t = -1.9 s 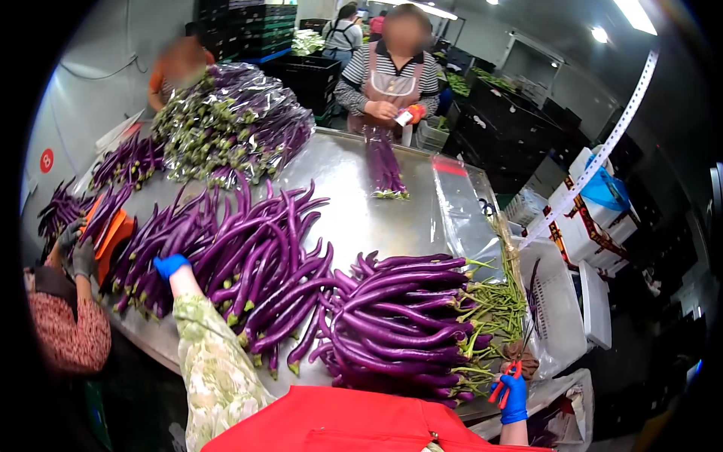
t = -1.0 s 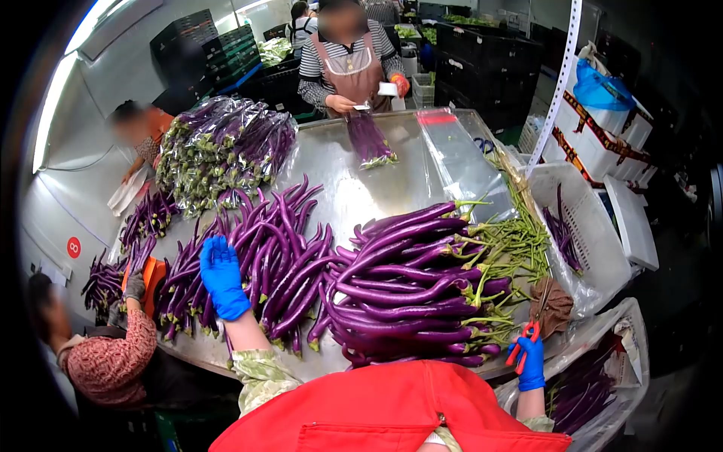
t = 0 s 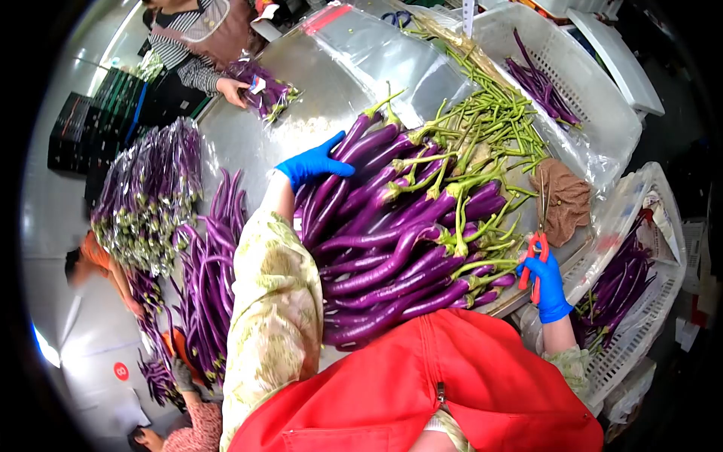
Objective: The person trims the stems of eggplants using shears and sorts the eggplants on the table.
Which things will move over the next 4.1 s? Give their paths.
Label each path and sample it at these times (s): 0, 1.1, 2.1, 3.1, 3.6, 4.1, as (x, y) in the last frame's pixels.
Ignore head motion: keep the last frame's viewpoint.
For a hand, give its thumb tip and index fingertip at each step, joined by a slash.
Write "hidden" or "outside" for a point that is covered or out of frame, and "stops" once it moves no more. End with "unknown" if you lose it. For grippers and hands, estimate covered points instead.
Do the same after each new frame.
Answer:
red-handled shears: (539, 241) (532, 246) (531, 236) (527, 245) (504, 225) (527, 249)
bunch of long purple eggplants: (348, 156) (355, 160) (324, 172) (313, 222) (340, 215) (363, 212)
left hand: (354, 174)/(351, 133) (362, 181)/(350, 147) (323, 207)/(313, 179) (324, 304)/(305, 267) (354, 299)/(338, 264) (373, 274)/(361, 248)
right hand: (529, 259)/(530, 240) (519, 255)/(527, 234) (523, 252)/(523, 232) (510, 287)/(523, 242) (491, 261)/(498, 224) (528, 280)/(540, 249)

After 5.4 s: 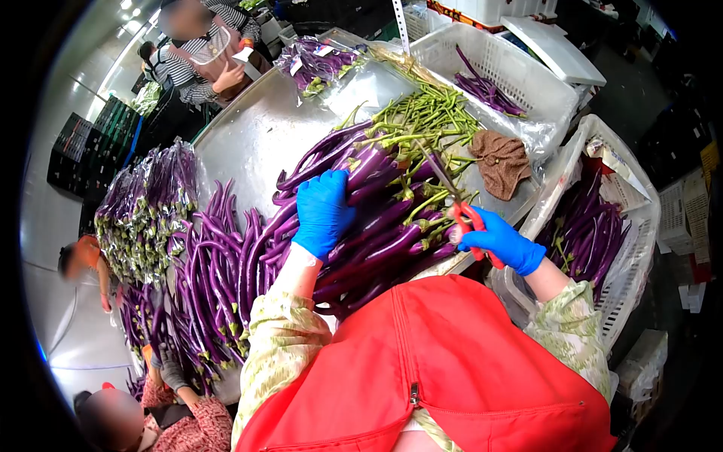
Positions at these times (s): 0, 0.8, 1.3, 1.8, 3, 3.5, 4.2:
red-handled shears: (459, 205) (421, 188) (430, 188) (442, 179) (508, 184) (493, 182) (489, 183)
bunch of long purple eggplants: (337, 190) (341, 192) (318, 196) (151, 290) hidden hidden hidden
left hand: (353, 197)/(345, 181) (351, 200)/(348, 182) (333, 196)/(323, 182) (138, 298)/(135, 295) (323, 161)/(319, 129) (319, 167)/(312, 155) (326, 174)/(336, 161)
right hand: (464, 239)/(451, 215) (419, 215)/(412, 200) (425, 207)/(421, 181) (440, 188)/(434, 170) (499, 197)/(502, 182) (486, 190)/(488, 182) (481, 193)/(483, 182)

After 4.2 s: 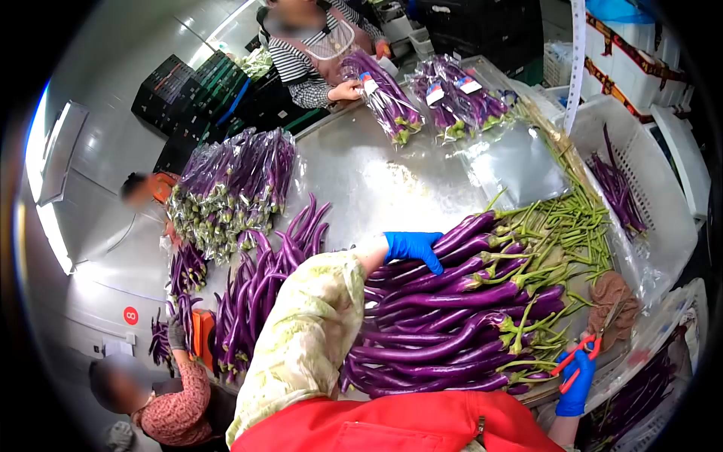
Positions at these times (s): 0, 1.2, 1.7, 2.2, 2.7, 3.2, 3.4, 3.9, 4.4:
red-handled shears: (590, 342) (586, 375) (568, 392) (563, 384) (558, 374) (535, 374) (531, 368) (539, 366) (550, 362)
bunch of long purple eggplants: (443, 249) (425, 329) (414, 331) (420, 329) (424, 339) (430, 336) (432, 336) (437, 342) (448, 346)
left hand: (442, 273)/(456, 251) (417, 364)/(432, 310) (415, 364)/(425, 312) (416, 365)/(426, 316) (417, 373)/(429, 321) (421, 368)/(429, 317) (420, 371)/(433, 317) (429, 377)/(442, 325) (435, 377)/(445, 328)
right hand: (578, 353)/(585, 335) (557, 399)/(578, 365) (542, 413)/(562, 381) (538, 406)/(556, 376) (540, 402)/(559, 368) (523, 403)/(538, 369) (523, 397)/(534, 366) (533, 391)/(543, 366) (544, 385)/(559, 356)

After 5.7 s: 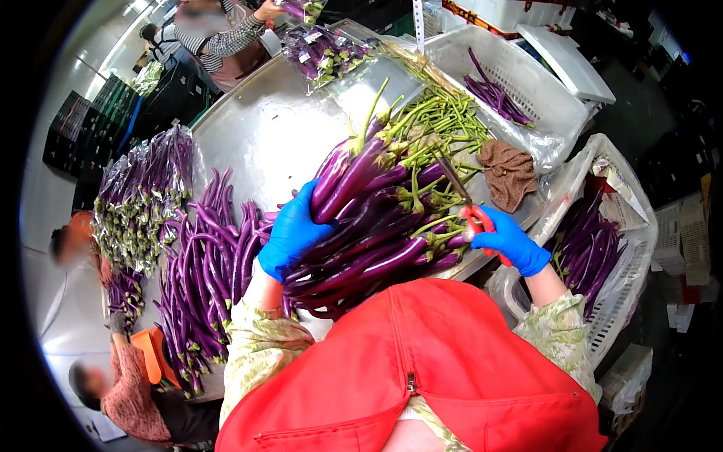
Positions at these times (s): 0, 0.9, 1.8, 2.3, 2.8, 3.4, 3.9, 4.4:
red-handled shears: (470, 209) (464, 201) (471, 169) (474, 167) (499, 188) (516, 197) (503, 183) (490, 181)
bunch of long purple eggplants: (334, 192) (348, 209) (156, 246) (191, 307) (186, 296) stops
bunch of long purple eggplants: hidden hidden hidden hidden (328, 180) (328, 180) (354, 178) (323, 169)
left hand: (339, 223)/(325, 180) (339, 230)/(340, 185) (140, 256)/(134, 263) (172, 324)/(175, 312) (159, 280)/(159, 262) (324, 200)/(316, 174) (355, 185)/(354, 163) (329, 169)/(327, 168)
right hand: (475, 236)/(461, 214) (480, 227)/(463, 199) (466, 189)/(465, 167) (464, 189)/(466, 164) (485, 204)/(489, 178) (504, 214)/(505, 195) (493, 196)/(493, 181) (481, 195)/(482, 180)

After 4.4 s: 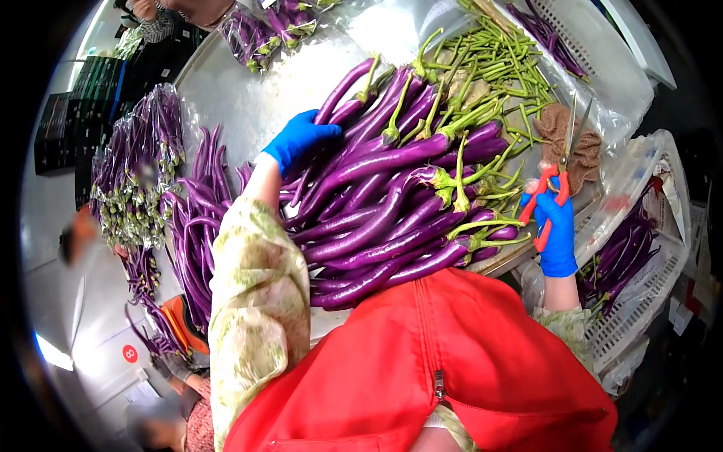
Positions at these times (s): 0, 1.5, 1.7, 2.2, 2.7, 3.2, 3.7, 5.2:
red-handled shears: (556, 175) (560, 176) (556, 174) (553, 174) (564, 176) (541, 211) (439, 161) (576, 187)
bunch of long purple eggplants: (333, 115) (377, 116) (374, 125) (379, 133) (355, 127) (351, 125) (361, 132) (336, 92)
left hand: (338, 131)/(337, 125) (373, 139)/(386, 113) (372, 151)/(383, 117) (375, 187)/(384, 110) (361, 202)/(366, 132) (365, 262)/(369, 158) (364, 282)/(350, 194) (367, 216)/(370, 139)
right hand: (543, 195)/(544, 167) (545, 193)/(545, 166) (544, 193)/(544, 166) (543, 195)/(544, 167) (546, 200)/(549, 168) (507, 243)/(520, 187) (399, 216)/(418, 141) (567, 221)/(571, 170)

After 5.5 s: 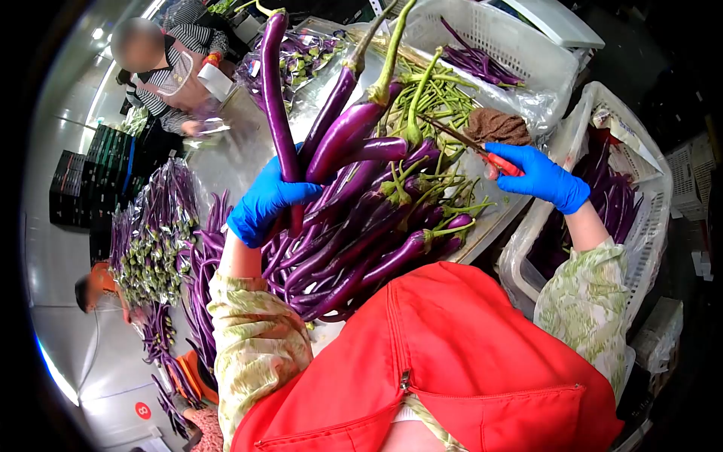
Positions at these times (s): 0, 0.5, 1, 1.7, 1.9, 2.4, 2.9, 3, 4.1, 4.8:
red-handled shears: (481, 153) (469, 163) (433, 134) (421, 131) (419, 132) (424, 136) (422, 151) (422, 147) (415, 147) (433, 90)
bunch of long purple eggplants: (319, 149) (314, 157) (314, 176) (318, 177) (320, 177) (320, 177) (296, 190) (298, 189) (317, 198) (313, 196)
left hand: (319, 191)/(326, 154) (319, 199)/(321, 162) (319, 205)/(323, 177) (326, 206)/(331, 183) (325, 213)/(330, 183) (323, 213)/(328, 187) (303, 217)/(300, 199) (307, 219)/(303, 200) (321, 232)/(320, 208) (316, 232)/(305, 212)
right hand: (499, 183)/(483, 148) (487, 188)/(475, 162) (443, 165)/(442, 134) (427, 158)/(429, 128) (426, 158)/(428, 129) (429, 159)/(428, 133) (437, 183)/(426, 148) (435, 179)/(424, 145) (428, 174)/(413, 153) (463, 115)/(433, 83)

